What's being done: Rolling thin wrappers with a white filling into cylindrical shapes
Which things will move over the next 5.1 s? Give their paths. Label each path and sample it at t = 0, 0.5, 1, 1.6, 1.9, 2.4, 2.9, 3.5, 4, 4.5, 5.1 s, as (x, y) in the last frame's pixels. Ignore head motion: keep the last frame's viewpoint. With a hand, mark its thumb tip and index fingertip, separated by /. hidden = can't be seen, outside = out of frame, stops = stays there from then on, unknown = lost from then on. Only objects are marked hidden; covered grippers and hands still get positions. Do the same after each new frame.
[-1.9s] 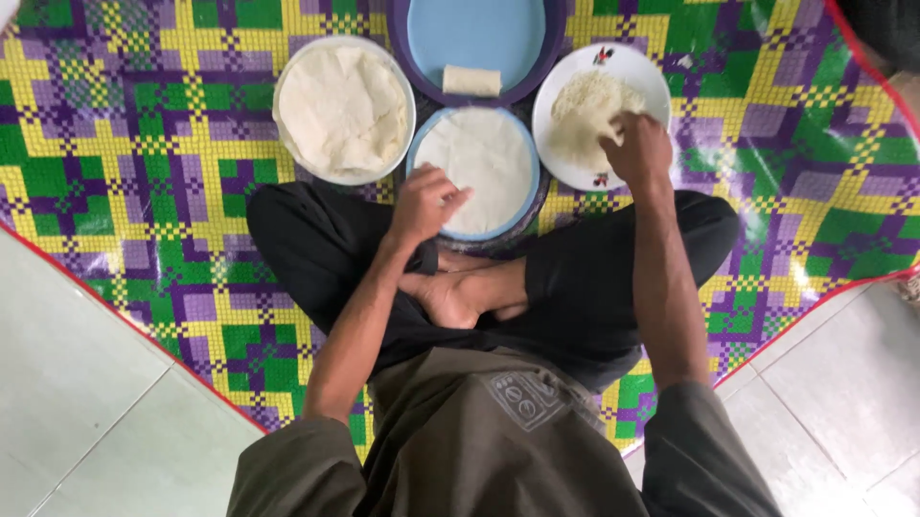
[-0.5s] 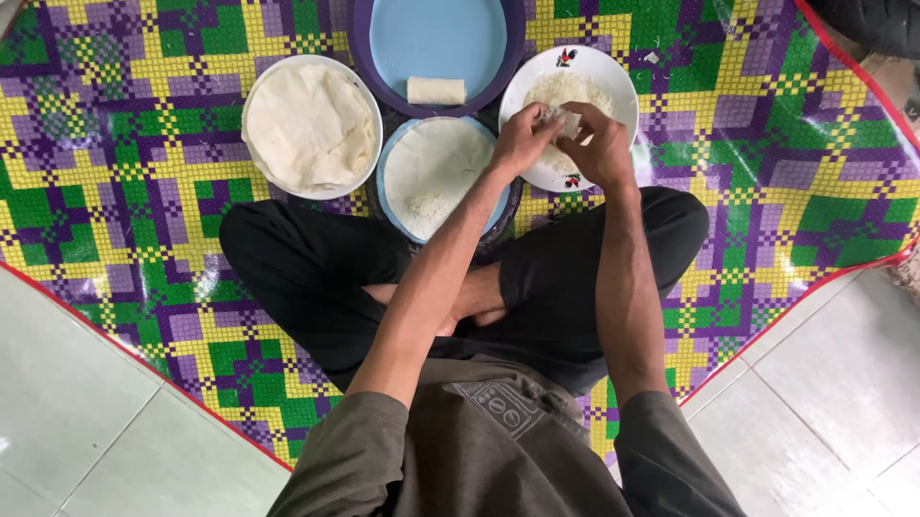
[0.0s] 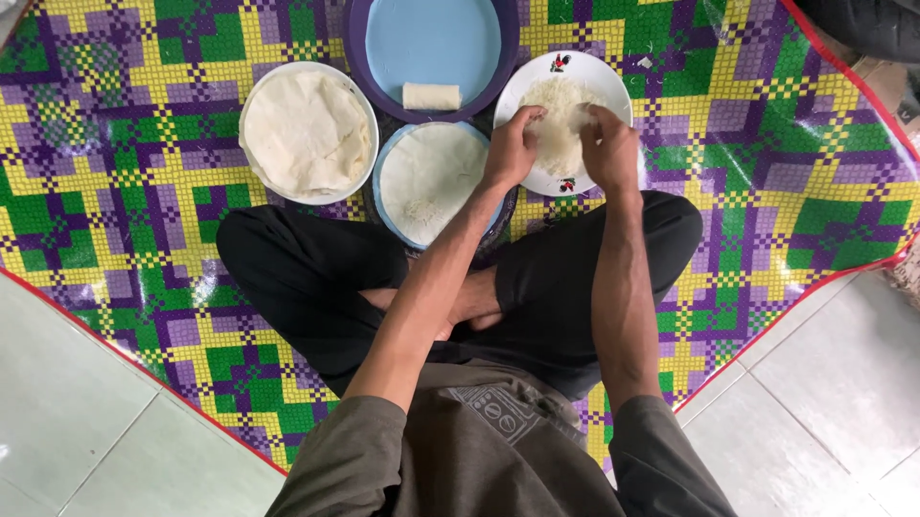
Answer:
clump of white shredded filling: (561, 129) (550, 130) (571, 122) (576, 116) (573, 126) (567, 135) (571, 128) (561, 130) stops
left hand: (531, 133)/(548, 109) (538, 141)/(547, 106) (559, 136)/(564, 119) (577, 135)/(570, 101) (562, 130)/(563, 131) (552, 143)/(560, 110) (565, 133)/(570, 124) (547, 127)/(556, 115) (552, 144)/(538, 136) (535, 144)/(556, 121) (555, 140)/(552, 127)
right hand: (587, 127)/(580, 104) (550, 156)/(562, 126) (576, 124)/(586, 105) (577, 118)/(584, 101) (580, 125)/(581, 110) (591, 126)/(582, 109) (581, 130)/(579, 119) (585, 126)/(571, 107) (574, 131)/(558, 119) (560, 132)/(557, 123) (580, 124)/(567, 118)

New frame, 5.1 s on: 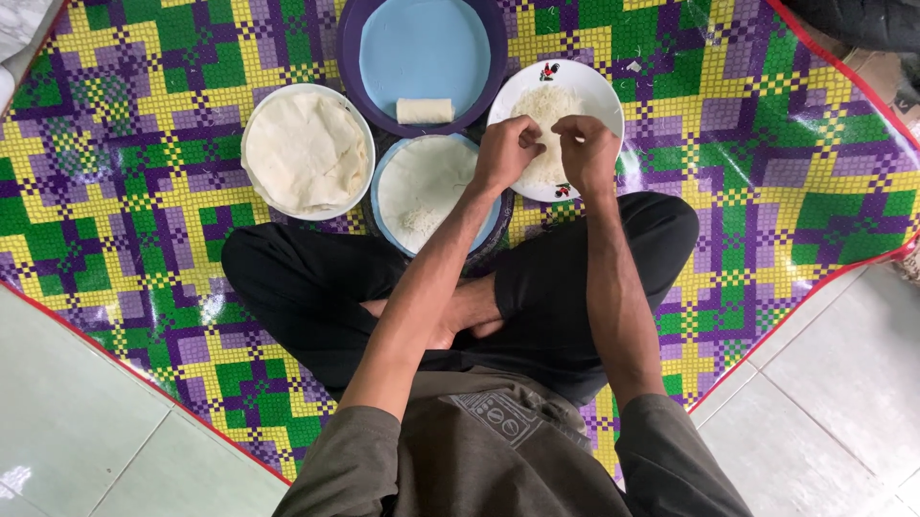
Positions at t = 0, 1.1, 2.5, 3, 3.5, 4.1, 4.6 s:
clump of white shredded filling: (546, 141) (546, 141) (449, 191) (426, 230) (426, 232) (417, 237) (422, 239)
left hand: (545, 148)/(541, 136) (548, 131)/(543, 135) (449, 189)/(453, 184) (417, 221)/(418, 219) (423, 228)/(412, 220) (426, 228)/(415, 217) (423, 225)/(417, 213)
right hand: (568, 132)/(555, 127) (557, 149)/(546, 148) (458, 191)/(454, 183) (434, 215)/(433, 209) (442, 215)/(425, 207) (438, 226)/(418, 194) (443, 228)/(429, 179)

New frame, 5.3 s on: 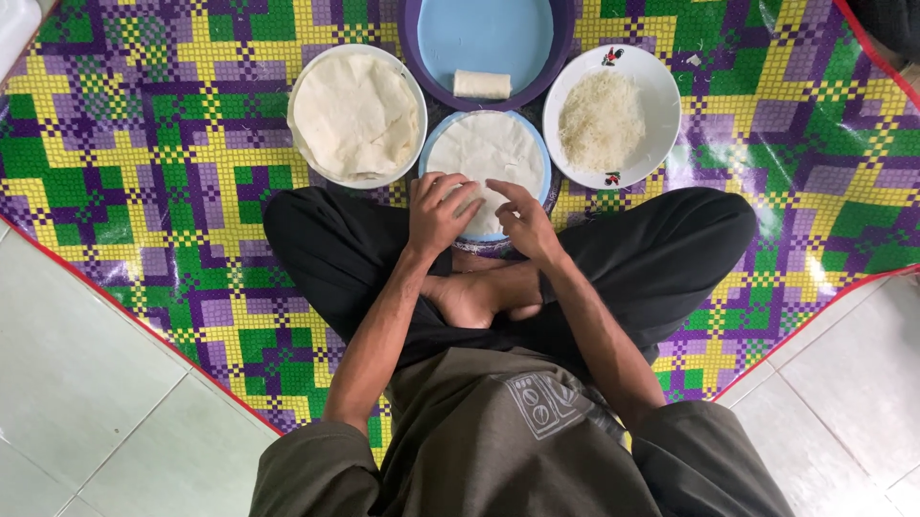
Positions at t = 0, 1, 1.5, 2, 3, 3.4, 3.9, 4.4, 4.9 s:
pinch of white shredded filling: hidden hidden hidden hidden hidden (590, 142) (628, 119) (611, 131) (616, 130)
left hand: (480, 194)/(478, 187) (473, 195)/(475, 189) (470, 193)/(468, 188) (475, 208)/(468, 186) (487, 214)/(486, 180) (553, 172)/(555, 150) (587, 166)/(603, 148) (605, 138)/(587, 138) (606, 147)/(604, 132)
right hand: (508, 214)/(489, 177) (498, 212)/(480, 191) (488, 208)/(489, 198) (479, 202)/(479, 189) (583, 158)/(589, 124) (584, 160)/(585, 142) (637, 110)/(634, 95) (619, 129)/(619, 117) (632, 121)/(625, 115)

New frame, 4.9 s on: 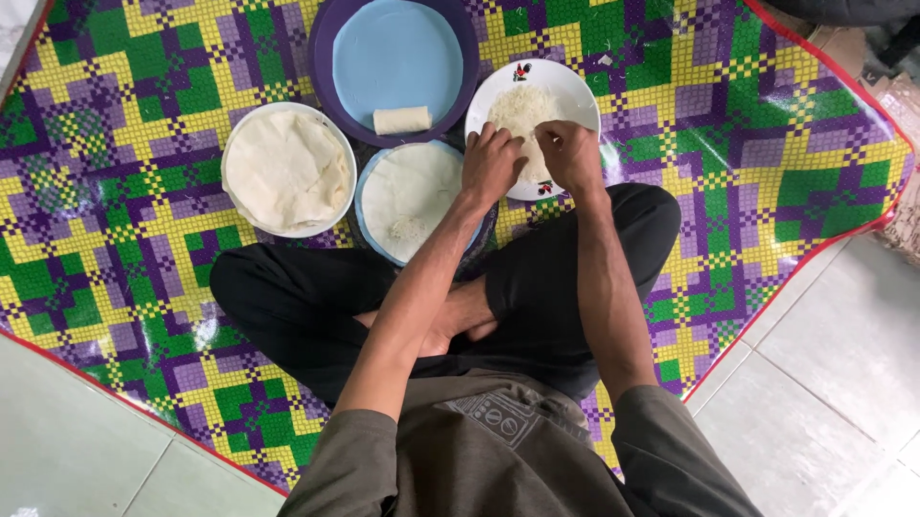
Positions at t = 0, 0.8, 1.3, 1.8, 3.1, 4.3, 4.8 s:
pinch of white shredded filling: (529, 142) (525, 144) (483, 147) (399, 227) hidden hidden hidden
left hand: (526, 159)/(521, 145) (524, 145)/(522, 144) (487, 147)/(485, 145) (406, 220)/(401, 219) (421, 251)/(404, 211) (419, 237)/(410, 234) (411, 232)/(402, 236)
right hand: (539, 132)/(533, 127) (530, 144)/(525, 142) (538, 132)/(531, 136) (530, 135)/(528, 136) (420, 229)/(417, 224) (424, 234)/(415, 235) (458, 190)/(455, 183)

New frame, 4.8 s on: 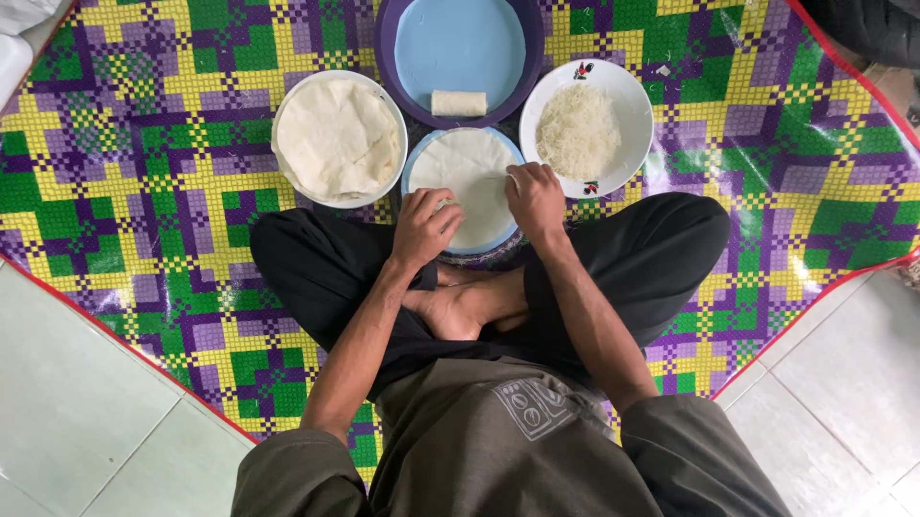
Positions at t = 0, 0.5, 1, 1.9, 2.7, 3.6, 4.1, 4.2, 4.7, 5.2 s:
left hand: (463, 211)/(454, 215) (462, 210)/(456, 213) (449, 199)/(438, 213) (451, 199)/(436, 215) (469, 217)/(470, 192) (573, 160)/(575, 138) (580, 140)/(577, 138) (576, 138)/(575, 135) (574, 159)/(559, 157) (573, 145)/(569, 141)
right hand: (511, 177)/(508, 170) (512, 167)/(518, 168) (460, 204)/(457, 202) (462, 208)/(470, 218) (597, 118)/(585, 106) (584, 145)/(582, 141) (598, 131)/(596, 127) (598, 128)/(596, 124) (586, 134)/(583, 131) (597, 129)/(596, 123)

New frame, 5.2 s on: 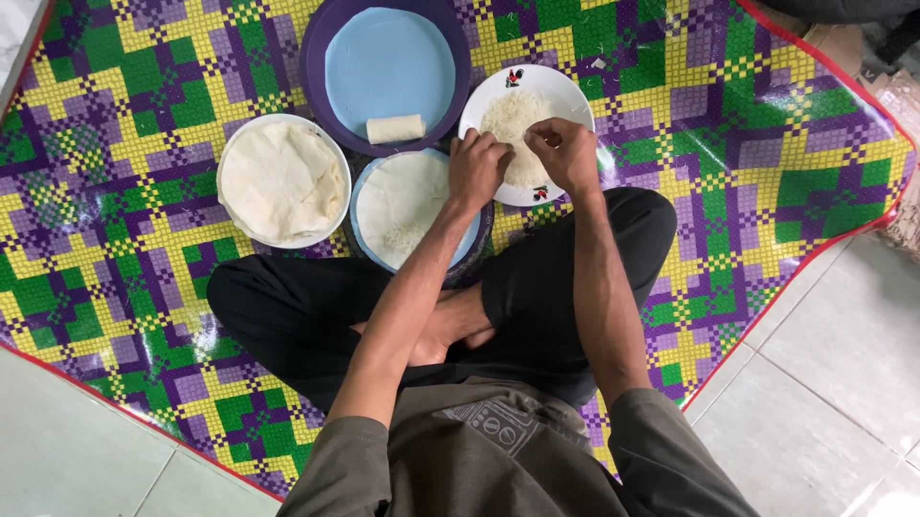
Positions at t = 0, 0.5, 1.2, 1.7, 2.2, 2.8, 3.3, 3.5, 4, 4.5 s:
pinch of white shredded filling: (519, 148) (516, 143) (520, 139) (491, 142) (408, 210) (402, 235) (394, 237) (393, 238) (393, 237) hidden
left hand: (513, 155)/(509, 151) (515, 142)/(516, 137) (523, 143)/(522, 126) (495, 139)/(498, 133) (409, 209)/(416, 201) (396, 238)/(398, 235) (379, 240)/(386, 235) (384, 238)/(381, 240) (381, 238)/(386, 232) (421, 255)/(402, 215)
right hand: (529, 138)/(528, 132) (533, 144)/(530, 139) (520, 138)/(522, 134) (532, 133)/(530, 130) (489, 167)/(485, 162) (415, 229)/(403, 225) (408, 234)/(401, 232) (409, 230)/(399, 227) (405, 230)/(401, 229) (420, 206)/(392, 224)

